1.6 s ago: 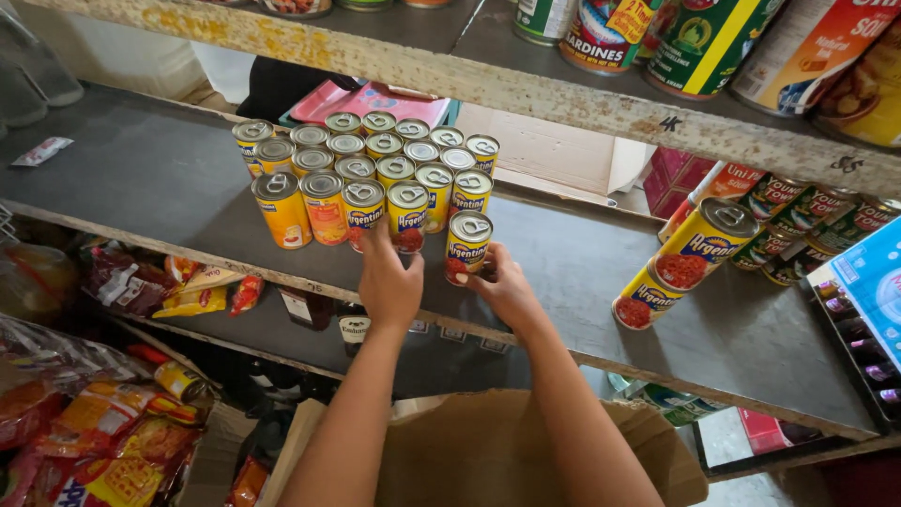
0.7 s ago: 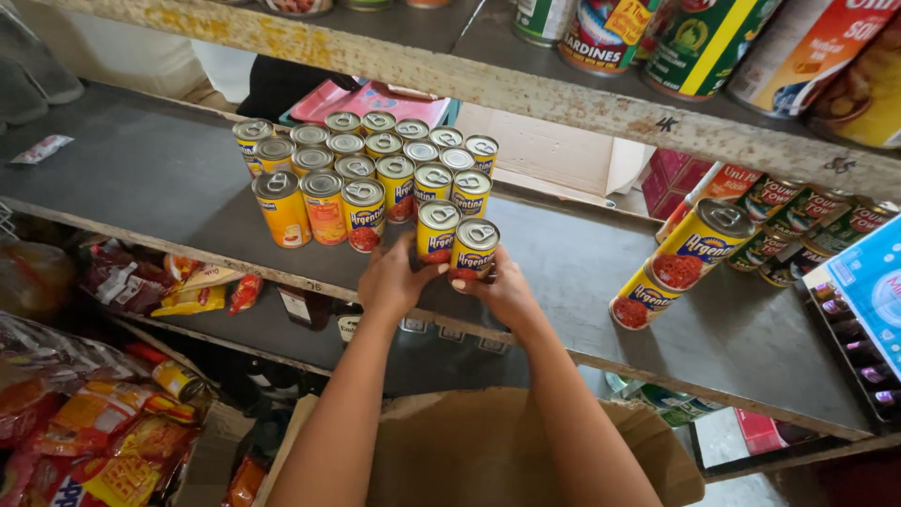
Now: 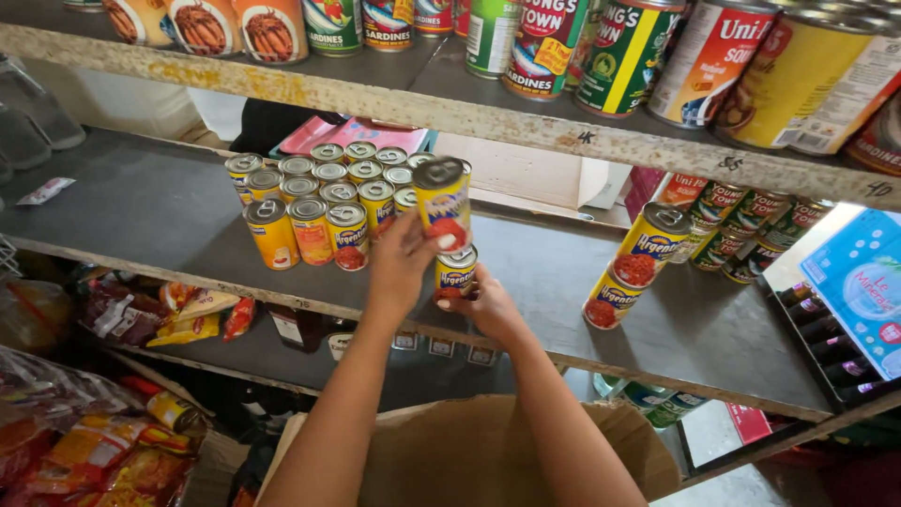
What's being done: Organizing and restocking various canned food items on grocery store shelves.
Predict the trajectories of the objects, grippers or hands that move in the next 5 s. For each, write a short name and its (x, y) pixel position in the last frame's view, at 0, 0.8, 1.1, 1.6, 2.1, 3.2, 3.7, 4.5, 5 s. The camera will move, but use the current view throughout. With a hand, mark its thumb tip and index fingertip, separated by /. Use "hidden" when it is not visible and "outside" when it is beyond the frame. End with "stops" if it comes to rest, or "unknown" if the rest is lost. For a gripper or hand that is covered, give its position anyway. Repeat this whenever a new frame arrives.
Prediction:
yellow Argentina corned beef can: (455, 276) (456, 282) (456, 285) (456, 284) (476, 290) (582, 296) (578, 289) (586, 264) (578, 263)
yellow Argentina corned beef can: (443, 206) (461, 224) (460, 226) (460, 227) (485, 232) (610, 236) (606, 230) (613, 213) (607, 209)
yellow Argentina corned beef can: (649, 245) (649, 245) (649, 245) (649, 245) (649, 245) (653, 247) (652, 241) (656, 226) (656, 221)
yellow Argentina corned beef can: (610, 301) (610, 301) (610, 301) (610, 301) (610, 301) (616, 305) (614, 299) (619, 277) (620, 272)
left hand: (439, 241)/(429, 209) (458, 261)/(441, 227) (461, 266)/(443, 238) (461, 270)/(443, 240) (480, 276)/(465, 249) (595, 278)/(586, 250) (590, 300)/(575, 255) (596, 272)/(590, 233) (547, 274)/(528, 237)
right hand: (439, 303)/(453, 271) (438, 305)/(454, 272) (438, 306)/(455, 274) (438, 305)/(454, 274) (461, 311)/(478, 284) (607, 313)/(646, 287) (609, 304)/(638, 283) (617, 281)/(647, 259) (614, 276)/(674, 248)

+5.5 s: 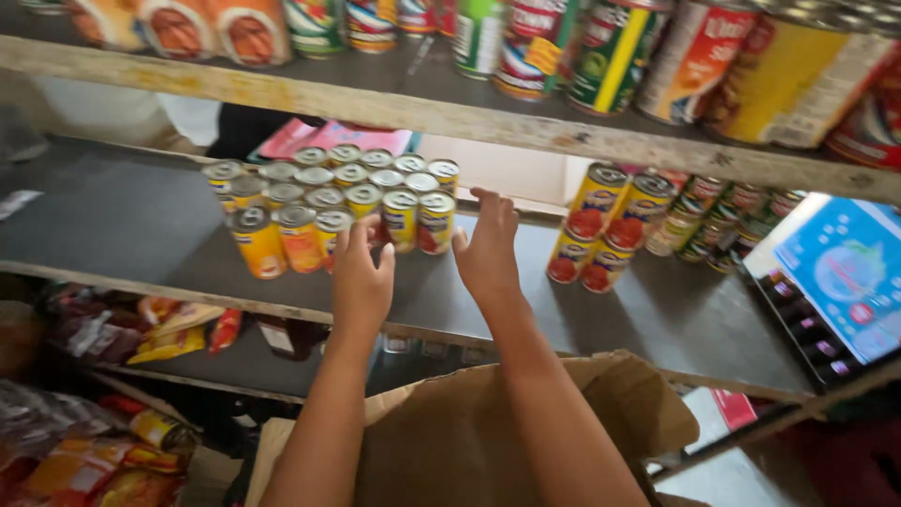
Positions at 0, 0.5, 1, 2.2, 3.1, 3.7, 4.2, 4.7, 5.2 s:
yellow Argentina corned beef can: (400, 221) (383, 222) (389, 228) (439, 294) (446, 283) (466, 297) (471, 303) stops
yellow Argentina corned beef can: (435, 224) (420, 226) (425, 232) (481, 298) (498, 263) (496, 235) (488, 242) stops
left hand: (394, 249)/(379, 220) (389, 254)/(362, 222) (402, 264)/(369, 229) (452, 321)/(440, 284) (453, 308)/(438, 275) (478, 320)/(461, 288) (482, 319)/(466, 287) (484, 319)/(466, 287) (480, 309)/(467, 280)
right hand: (463, 234)/(478, 192) (415, 258)/(448, 213) (409, 256)/(434, 223) (463, 326)/(474, 281) (474, 293)/(497, 269) (477, 265)/(501, 234) (470, 270)/(491, 244) (472, 281)/(493, 249) (474, 288)/(480, 266)

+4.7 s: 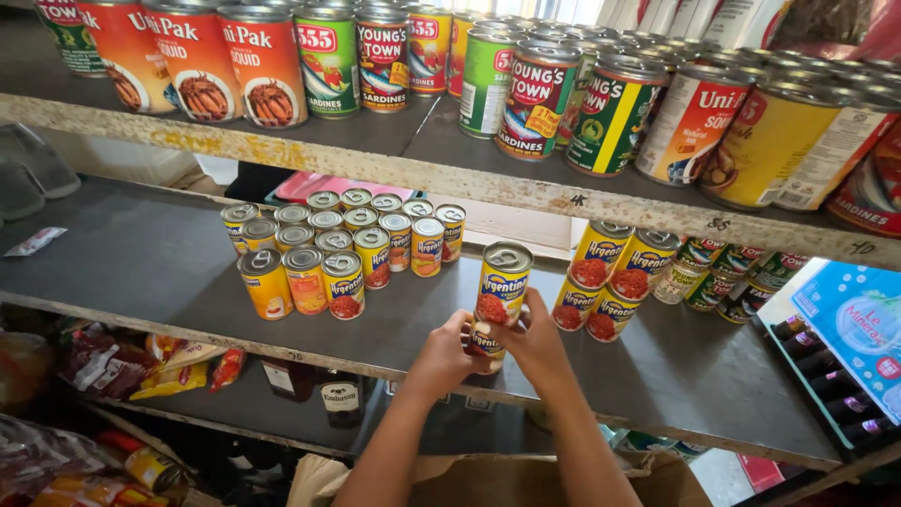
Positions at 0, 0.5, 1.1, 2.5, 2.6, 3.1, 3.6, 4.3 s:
yellow Argentina corned beef can: (486, 346) (486, 348) (484, 347) (521, 328) (523, 324) (537, 303) (540, 298) (540, 296)
yellow Argentina corned beef can: (501, 284) (503, 285) (498, 283) (540, 264) (540, 264) (551, 259) (553, 259) (559, 243)
left hand: (498, 362)/(480, 328) (495, 351)/(482, 321) (498, 350)/(481, 318) (535, 303)/(524, 281) (537, 301)/(527, 278) (550, 279)/(540, 260) (553, 273)/(544, 252) (504, 439)/(503, 396)
right hand: (487, 324)/(508, 291) (489, 331)/(495, 308) (489, 326)/(492, 303) (514, 338)/(536, 321) (522, 330)/(548, 319) (530, 319)/(552, 314) (526, 333)/(555, 303) (523, 339)/(535, 313)

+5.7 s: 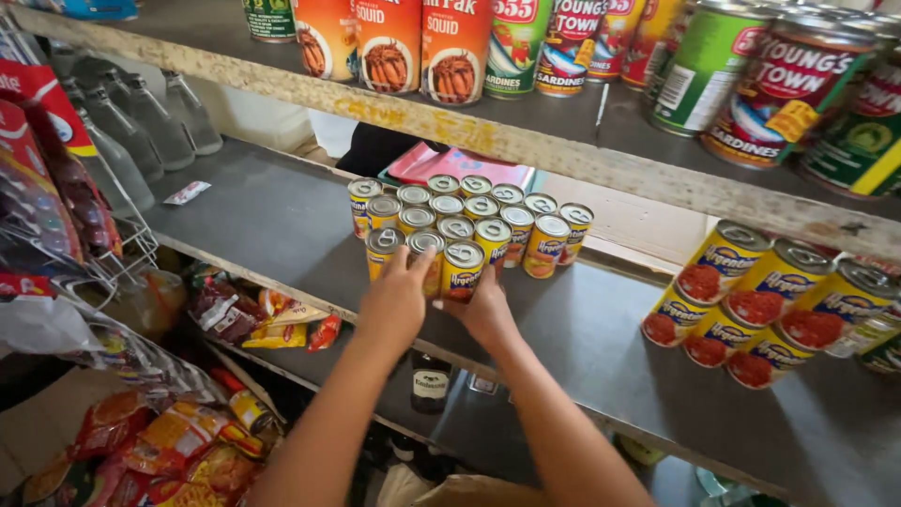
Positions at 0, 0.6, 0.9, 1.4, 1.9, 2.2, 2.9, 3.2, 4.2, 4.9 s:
yellow and orange Argentina can: (425, 262) (502, 300) (559, 332) (581, 327) (589, 334) (586, 343) (610, 357) (617, 361) (618, 375) (619, 378)
yellow Argentina corned beef can: (460, 273) (541, 313) (606, 340) (643, 350) (649, 357) (646, 360) (677, 327) (712, 308) (658, 312) (666, 316)
left hand: (421, 284)/(429, 248) (513, 293)/(492, 256) (572, 336)/(561, 282) (600, 356)/(569, 310) (611, 370)/(588, 317) (589, 364)/(581, 324) (605, 376)/(604, 343) (612, 379)/(612, 348) (620, 382)/(616, 348) (624, 387)/(621, 352)
right hand: (440, 305)/(470, 265) (520, 341)/(557, 300) (581, 370)/(610, 323) (621, 386)/(648, 339) (626, 393)/(647, 339) (629, 393)/(652, 336) (651, 363)/(676, 332) (686, 341)/(715, 311) (639, 366)/(669, 313) (643, 370)/(667, 320)

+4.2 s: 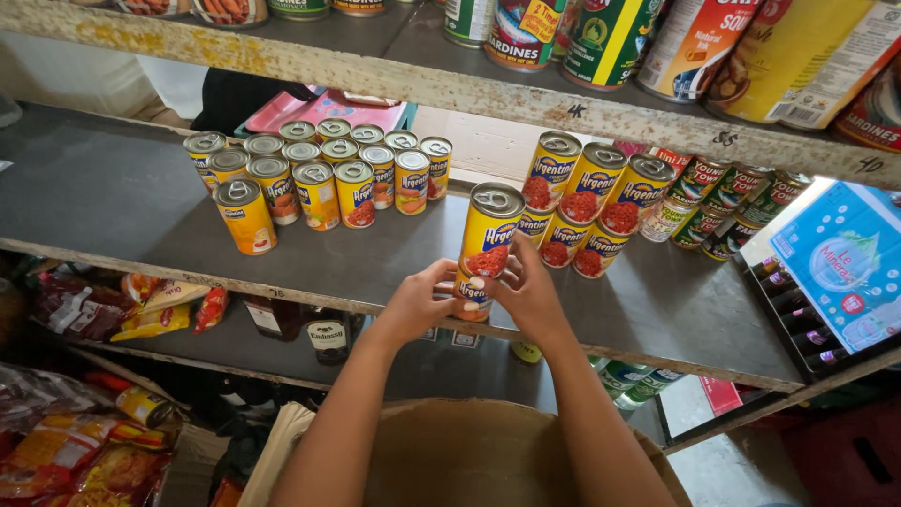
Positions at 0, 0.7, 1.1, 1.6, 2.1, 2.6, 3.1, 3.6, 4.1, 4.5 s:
yellow and orange Argentina can: (473, 296) (473, 298) (475, 295) (483, 291) (485, 258) (489, 231) (493, 220) stops
yellow Argentina corned beef can: (490, 231) (495, 233) (495, 229) (494, 225) (500, 192) (501, 166) stops
left hand: (469, 300)/(465, 272) (472, 304)/(469, 274) (483, 277)/(468, 233) (493, 273)/(477, 247) (496, 239)/(485, 216) (500, 211)/(485, 184) (506, 200)/(493, 177) (501, 202)/(490, 177) (466, 188)/(447, 155) (222, 165)/(206, 141)
right hand: (480, 282)/(503, 232) (482, 285)/(500, 237) (480, 310)/(487, 263) (478, 310)/(479, 279) (488, 272)/(505, 251) (484, 261)/(503, 242) (481, 265)/(504, 233) (479, 263)/(502, 233) (478, 261)/(495, 231) (454, 260)/(460, 233)

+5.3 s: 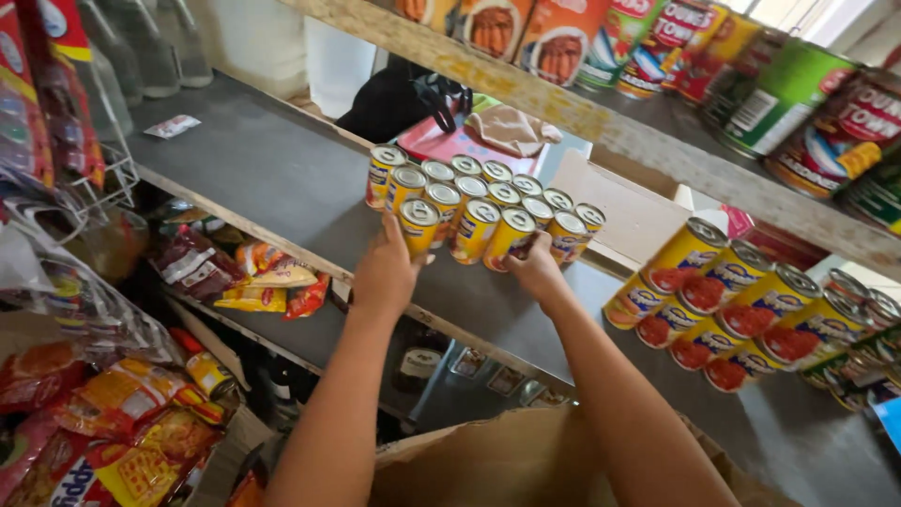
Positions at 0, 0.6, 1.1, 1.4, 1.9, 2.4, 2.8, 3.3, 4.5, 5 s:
yellow Argentina pull-tab can: (417, 230) (456, 242) (509, 281) (557, 329) (595, 346) (600, 343) (600, 347) (616, 355) (621, 355) (613, 353)
yellow Argentina corned beef can: (508, 239) (512, 240) (544, 283) (594, 346) (620, 362) (628, 360) (627, 360) (631, 364) stops
left hand: (429, 256)/(382, 207) (453, 265)/(429, 233) (501, 301)/(494, 257) (550, 354)/(544, 316) (613, 356)/(595, 289) (615, 353)/(598, 288) (616, 361)/(603, 295) (630, 362)/(627, 294) (622, 356)/(634, 305) (621, 357)/(623, 298)
right hand: (496, 256)/(526, 236) (502, 252)/(537, 234) (542, 300)/(573, 280) (593, 367)/(627, 336) (607, 391)/(633, 349) (610, 391)/(656, 337) (601, 396)/(660, 329) (620, 390)/(667, 323) (620, 391)/(670, 324) (626, 394)/(662, 324)

